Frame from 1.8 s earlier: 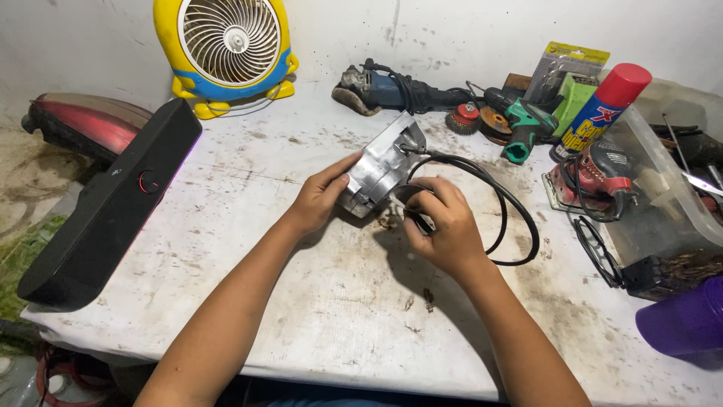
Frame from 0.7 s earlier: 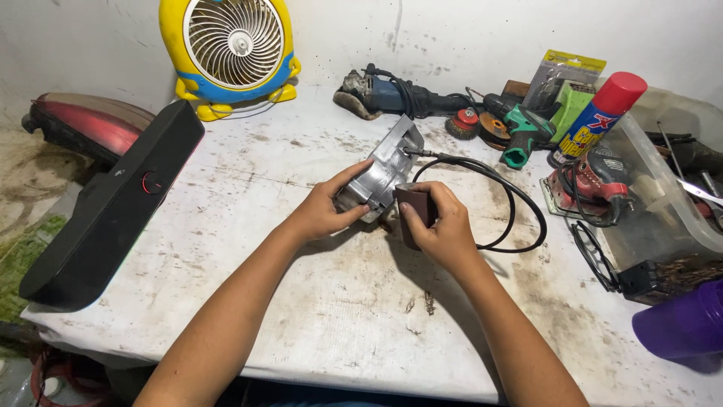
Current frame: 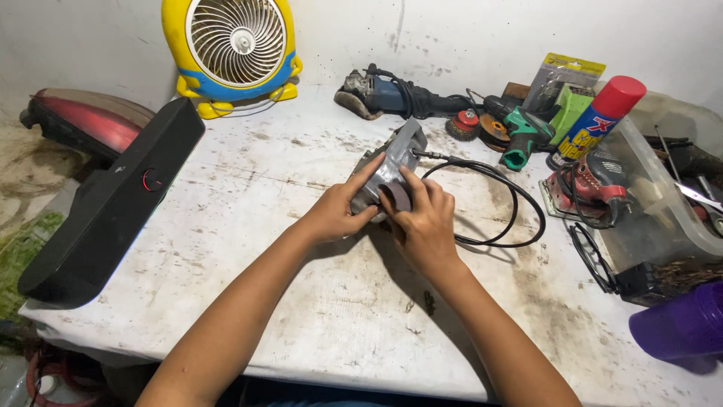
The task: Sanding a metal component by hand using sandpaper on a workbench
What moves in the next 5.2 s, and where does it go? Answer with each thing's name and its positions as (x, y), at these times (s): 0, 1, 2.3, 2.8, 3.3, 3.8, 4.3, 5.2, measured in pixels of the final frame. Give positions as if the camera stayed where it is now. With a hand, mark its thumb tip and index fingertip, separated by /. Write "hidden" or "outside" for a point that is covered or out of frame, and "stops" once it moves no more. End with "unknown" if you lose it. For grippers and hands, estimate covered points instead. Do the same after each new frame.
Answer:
folded maroon sandpaper: (395, 197) (390, 185) (380, 187) (398, 192) (391, 188) (388, 183) (394, 188) (406, 192)
right hand: (386, 210)/(382, 201) (374, 223)/(386, 215) (358, 238)/(368, 206) (374, 239)/(394, 222) (363, 239)/(389, 219) (363, 231)/(372, 194) (372, 235)/(392, 216) (397, 223)/(394, 210)

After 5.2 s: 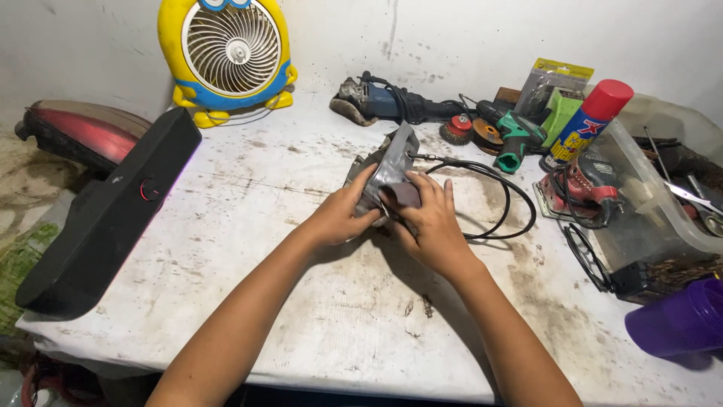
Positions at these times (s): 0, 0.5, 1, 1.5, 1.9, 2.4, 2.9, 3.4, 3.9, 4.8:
folded maroon sandpaper: (401, 197) (392, 190) (392, 193) (400, 201) (398, 199) (391, 186) (392, 185) (391, 195) (404, 172) (398, 179)
right hand: (392, 228)/(389, 214) (382, 217)/(381, 206) (381, 216)/(385, 212) (390, 224)/(388, 214) (387, 223)/(384, 210) (379, 214)/(376, 197) (379, 212)/(382, 205) (355, 239)/(375, 213) (367, 206)/(388, 187) (365, 215)/(382, 185)

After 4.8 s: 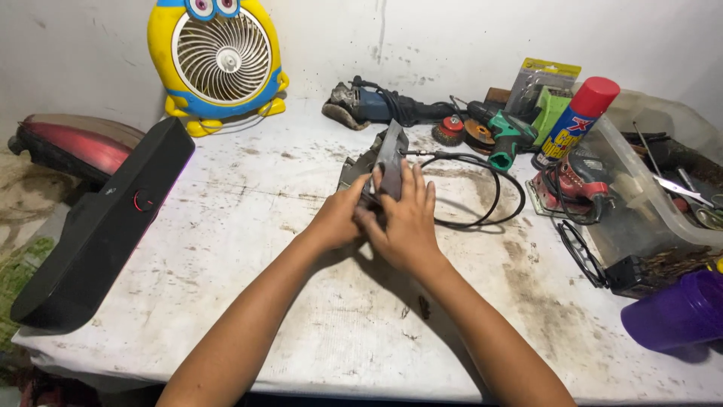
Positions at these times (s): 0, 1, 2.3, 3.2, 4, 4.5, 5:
folded maroon sandpaper: (390, 181) (392, 180) (392, 178) (394, 175) (393, 187) (407, 188) (401, 183)
left hand: (371, 217)/(375, 177) (375, 212)/(377, 176) (377, 212)/(377, 173) (378, 208)/(376, 174) (377, 211)/(375, 176) (384, 211)/(377, 180) (378, 212)/(372, 182)
right hand: (358, 218)/(373, 187) (391, 209)/(383, 191) (390, 208)/(387, 199) (391, 202)/(389, 191) (395, 226)/(381, 196) (405, 232)/(392, 183) (394, 228)/(386, 175)

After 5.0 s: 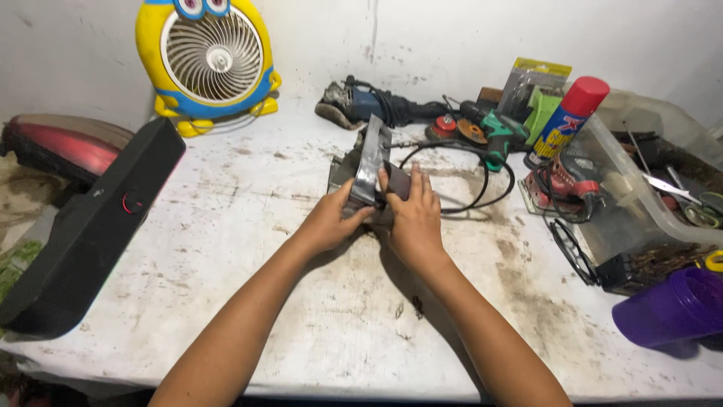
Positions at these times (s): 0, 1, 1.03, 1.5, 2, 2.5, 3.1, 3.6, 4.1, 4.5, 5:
folded maroon sandpaper: (395, 182) (406, 191) (407, 191) (394, 199) (393, 194) (384, 191) (379, 201) (379, 203) (379, 198) stops
left hand: (372, 211)/(366, 181) (367, 214)/(365, 184) (365, 214)/(365, 184) (347, 210)/(356, 187) (357, 189)/(361, 186) stops
right hand: (388, 227)/(380, 174) (399, 206)/(397, 173) (398, 207)/(397, 174) (386, 216)/(380, 183) (392, 220)/(378, 193) (382, 204)/(371, 202) (381, 221)/(363, 200) (379, 223)/(365, 200) (377, 225)/(369, 216) (384, 210)/(372, 194) (372, 216)/(365, 196)

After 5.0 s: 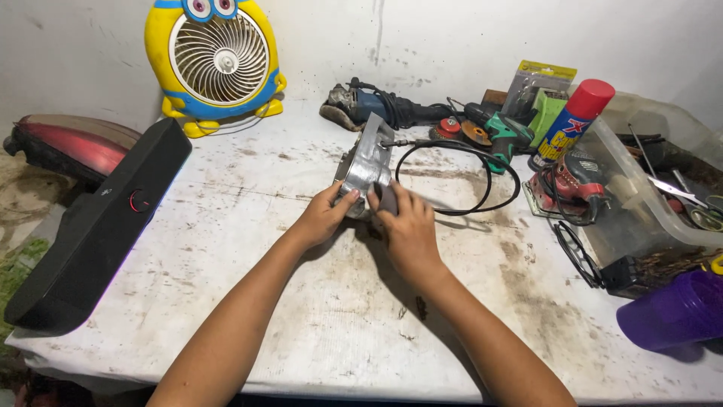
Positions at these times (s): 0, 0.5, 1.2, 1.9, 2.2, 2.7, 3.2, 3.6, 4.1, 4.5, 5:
folded maroon sandpaper: (385, 198) (384, 198) (382, 196) (372, 200) (375, 197) (369, 206) (372, 206) (376, 202) (410, 184) (404, 201) (399, 195)
left hand: (360, 194)/(368, 186) (361, 194)/(369, 187) (349, 192)/(356, 198) (345, 189)/(354, 189) (344, 191)/(353, 191) (347, 190)/(356, 188) (350, 190)/(359, 188) (353, 191)/(361, 192) (353, 190)/(361, 192) (354, 189)/(364, 186) (364, 194)/(369, 186)
right hand: (375, 220)/(369, 200) (378, 221)/(368, 197) (378, 216)/(367, 196) (369, 220)/(368, 218) (373, 216)/(367, 210) (367, 227)/(367, 226) (370, 224)/(370, 227) (373, 222)/(375, 226) (404, 204)/(402, 202) (399, 212)/(395, 195) (401, 214)/(384, 200)

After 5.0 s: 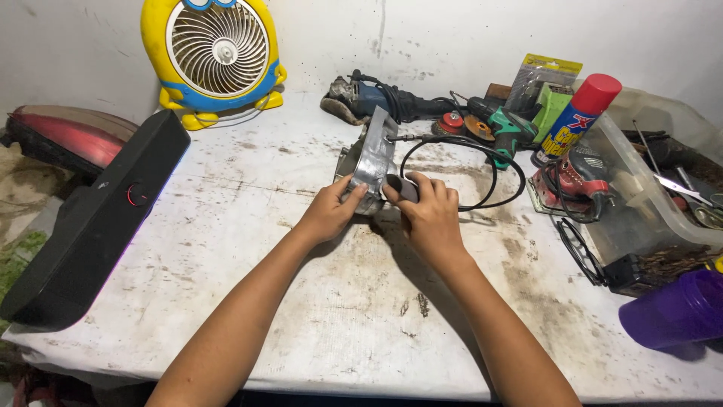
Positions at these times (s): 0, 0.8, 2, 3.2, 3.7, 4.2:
silver metal housing with black cable: (368, 162) (370, 164) (388, 168) stops
folded maroon sandpaper: (401, 189) (404, 210) (411, 194) stops
left hand: (365, 187)/(370, 179) (336, 175)/(346, 146) (381, 183)/(391, 154) (376, 183)/(385, 153) stops
right hand: (404, 208)/(386, 193) (404, 218)/(387, 198) (391, 198)/(403, 183) (387, 194)/(402, 185) (378, 194)/(396, 190) (379, 201)/(397, 194)

